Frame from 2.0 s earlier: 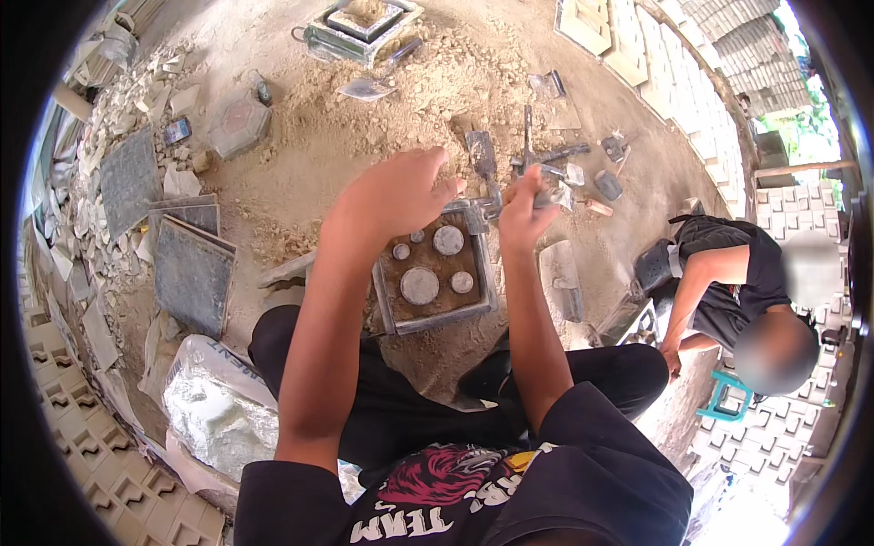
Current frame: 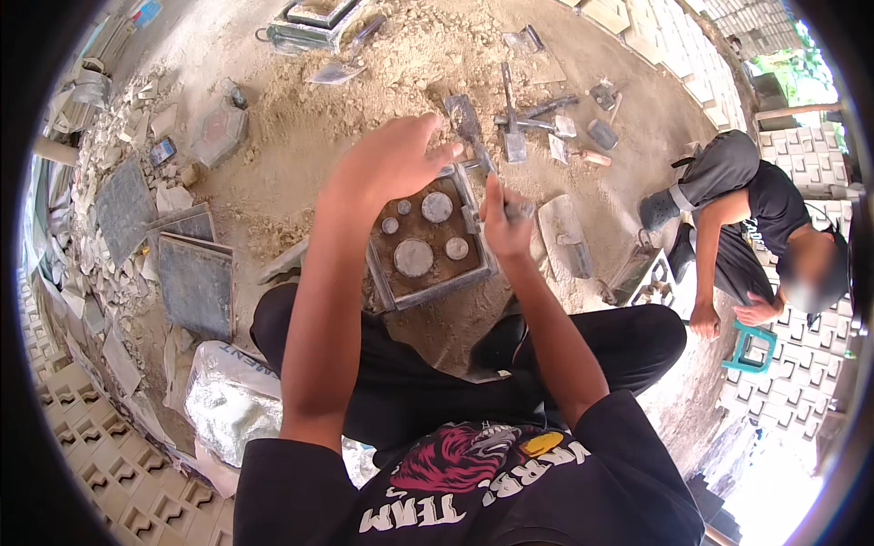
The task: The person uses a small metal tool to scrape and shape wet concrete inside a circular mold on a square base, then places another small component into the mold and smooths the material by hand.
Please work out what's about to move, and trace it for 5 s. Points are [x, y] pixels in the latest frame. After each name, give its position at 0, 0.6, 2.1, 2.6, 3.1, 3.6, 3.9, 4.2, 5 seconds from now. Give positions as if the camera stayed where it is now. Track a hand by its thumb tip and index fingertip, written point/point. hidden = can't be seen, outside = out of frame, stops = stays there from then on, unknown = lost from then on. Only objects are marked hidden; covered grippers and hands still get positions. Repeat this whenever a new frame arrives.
small metal hammer-like tamping tool: [500, 213] [520, 260] [508, 279] [506, 283] [468, 292] [446, 296] [439, 306] [430, 310] [432, 303]
left hand: [462, 152]/[432, 129] [455, 156]/[424, 134] [451, 157]/[421, 132] [443, 183]/[418, 159] [439, 199]/[415, 183] [434, 196]/[410, 183] [422, 200]/[402, 187] [413, 194]/[392, 189] [423, 181]/[397, 176]
right hand: [495, 181]/[494, 219] [525, 238]/[512, 268] [514, 256]/[517, 285] [512, 265]/[519, 294] [469, 273]/[478, 305] [433, 274]/[449, 307] [417, 289]/[434, 314] [417, 294]/[434, 325] [411, 290]/[432, 314]

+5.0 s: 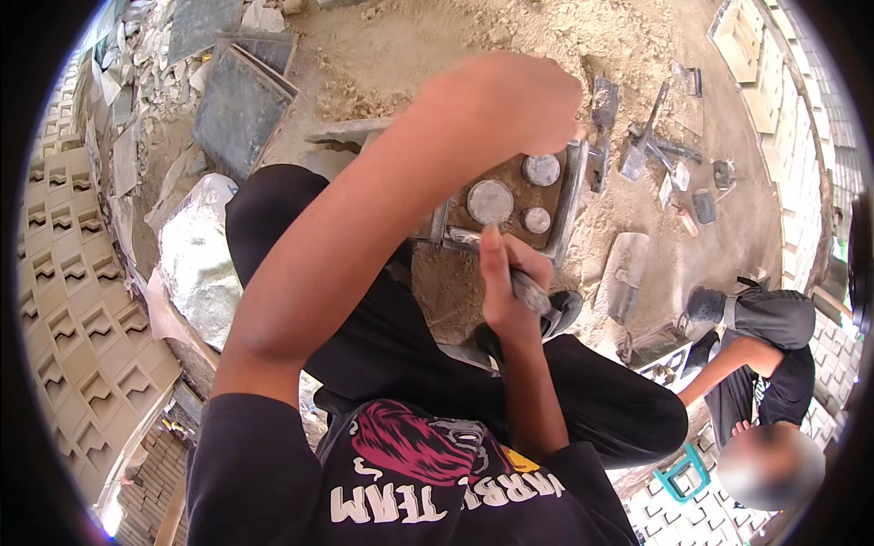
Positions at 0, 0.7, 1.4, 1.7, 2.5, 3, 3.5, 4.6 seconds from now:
small metal hammer-like tamping tool: [503, 265] [492, 292] [508, 270] [526, 277] [571, 281] [585, 280] [559, 279] [484, 273]
left hand: [571, 131]/[542, 108] [561, 135]/[541, 104] [574, 141]/[549, 114] [601, 148]/[579, 114] [612, 163]/[599, 125] [604, 163]/[589, 126] [592, 165]/[576, 132] [558, 149]/[541, 108]
right hand: [491, 237]/[493, 276] [461, 255]/[476, 293] [498, 241]/[510, 285] [528, 255]/[529, 297] [583, 264]/[577, 305] [605, 267]/[603, 304] [556, 257]/[562, 298] [464, 261]/[474, 285]

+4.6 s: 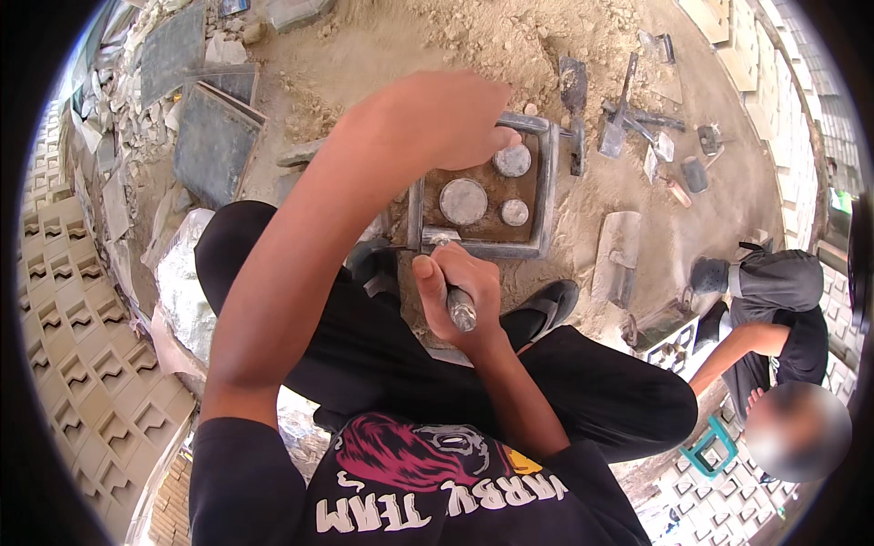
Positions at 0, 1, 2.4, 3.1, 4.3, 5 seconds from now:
small metal hammer-like tamping tool: [448, 276] [472, 275] [554, 274] [535, 276] [455, 285] [516, 274]
left hand: [510, 136]/[491, 97] [514, 134]/[487, 108] [552, 150]/[529, 118] [534, 141]/[515, 105] [521, 139]/[496, 114] [544, 144]/[519, 117]
right hand: [423, 266]/[441, 288] [457, 275]/[467, 289] [588, 247]/[566, 286] [547, 259]/[542, 305] [424, 259]/[435, 287] [524, 247]/[522, 291]

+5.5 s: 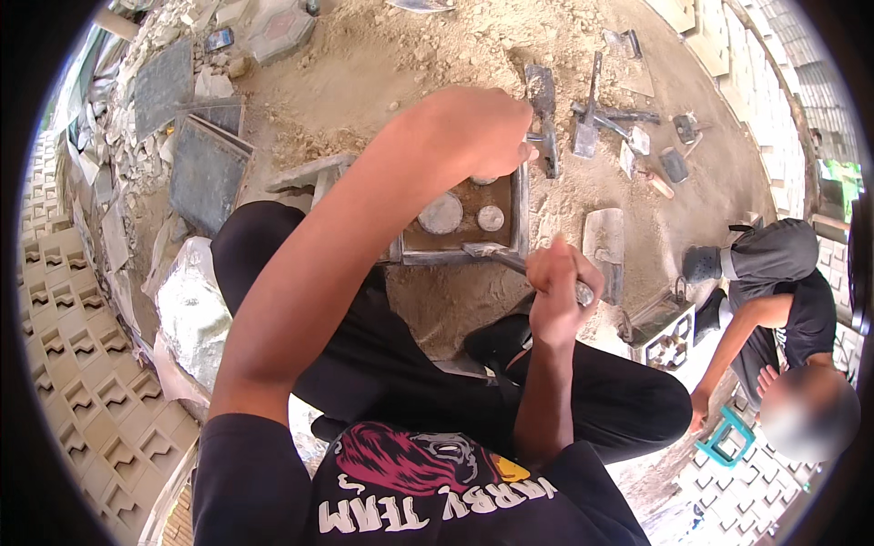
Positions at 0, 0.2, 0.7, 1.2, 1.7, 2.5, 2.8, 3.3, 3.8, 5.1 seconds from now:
small metal hammer-like tamping tool: [527, 268] [536, 267] [534, 265] [497, 273] [482, 274] [477, 263] [481, 266] [508, 259] [528, 269] [524, 279]
left hand: [523, 154]/[501, 132] [527, 156]/[505, 134] [519, 158]/[498, 133] [501, 155]/[477, 133] [493, 149]/[466, 130] [499, 150]/[474, 128] [503, 150]/[477, 130] [510, 151]/[484, 127] [525, 158]/[496, 139] [511, 156]/[495, 126]
right hand: [556, 245]/[549, 288] [560, 243]/[555, 287] [570, 239]/[558, 285] [510, 241]/[507, 289] [524, 251]/[509, 295] [510, 243]/[499, 285] [509, 242]/[497, 286] [556, 230]/[537, 275] [564, 240]/[550, 282] [558, 251]/[539, 292]

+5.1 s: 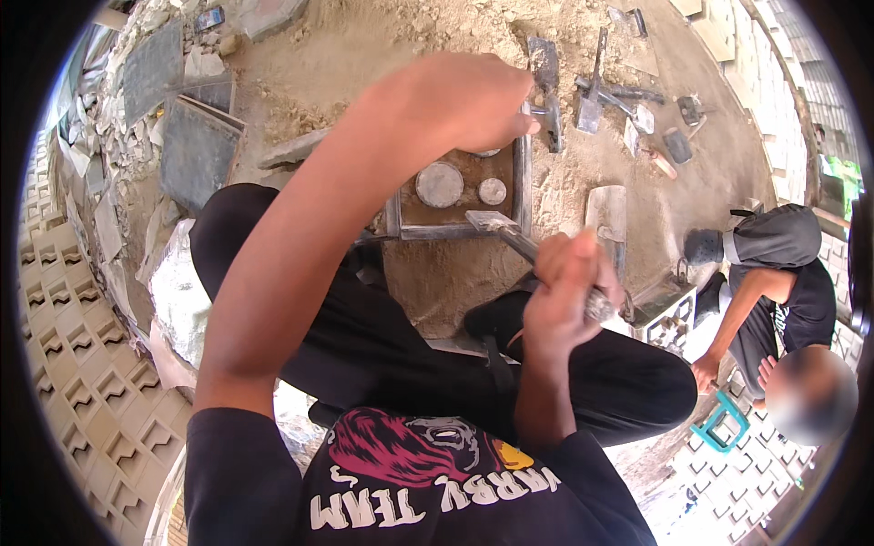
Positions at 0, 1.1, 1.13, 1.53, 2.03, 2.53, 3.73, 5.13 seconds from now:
small metal hammer-like tamping tool: [533, 254] [543, 252] [542, 242] [557, 244] [519, 235] [491, 240] [522, 235] [566, 239]
right hand: [569, 225]/[548, 268] [585, 220]/[574, 272] [576, 214]/[569, 264] [615, 212]/[592, 264] [553, 208]/[536, 258] [531, 214]/[515, 260] [578, 206]/[549, 248] [620, 221]/[595, 261]

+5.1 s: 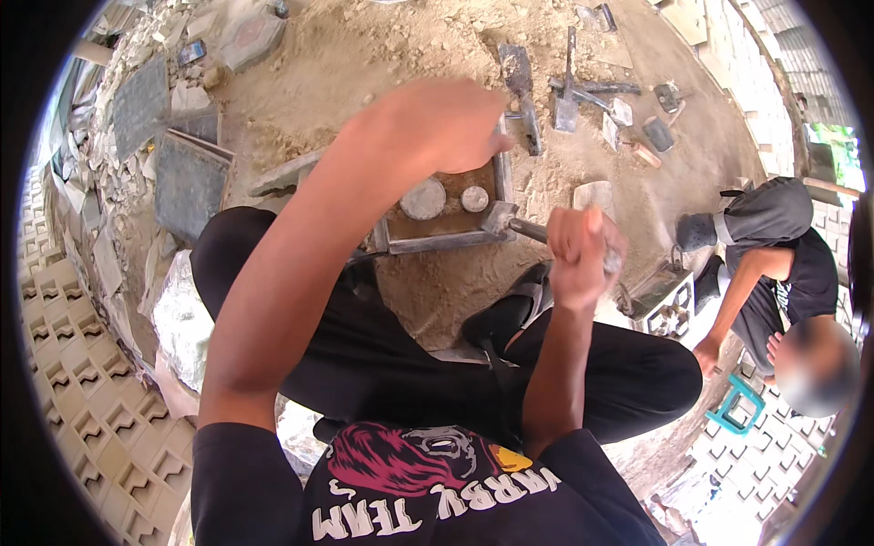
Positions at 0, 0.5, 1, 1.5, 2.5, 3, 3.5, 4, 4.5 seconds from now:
small metal hammer-like tamping tool: [544, 235] [543, 226] [537, 219] [496, 226] [503, 203] [478, 142] [482, 149] [478, 132] [459, 116]
left hand: [495, 143]/[475, 119] [494, 141]/[471, 115] [493, 139]/[468, 112] [489, 142]/[466, 116] [486, 116]/[465, 82] [444, 56]/[430, 28] [398, 72]/[403, 52] [458, 166]/[454, 127] [497, 100]/[475, 138]
right hand: [593, 210]/[576, 253] [555, 197]/[558, 234] [554, 185]/[551, 228] [534, 201]/[515, 219] [537, 163]/[505, 206] [453, 96]/[453, 133] [455, 115]/[458, 133] [457, 97]/[487, 126] [589, 194]/[596, 167]

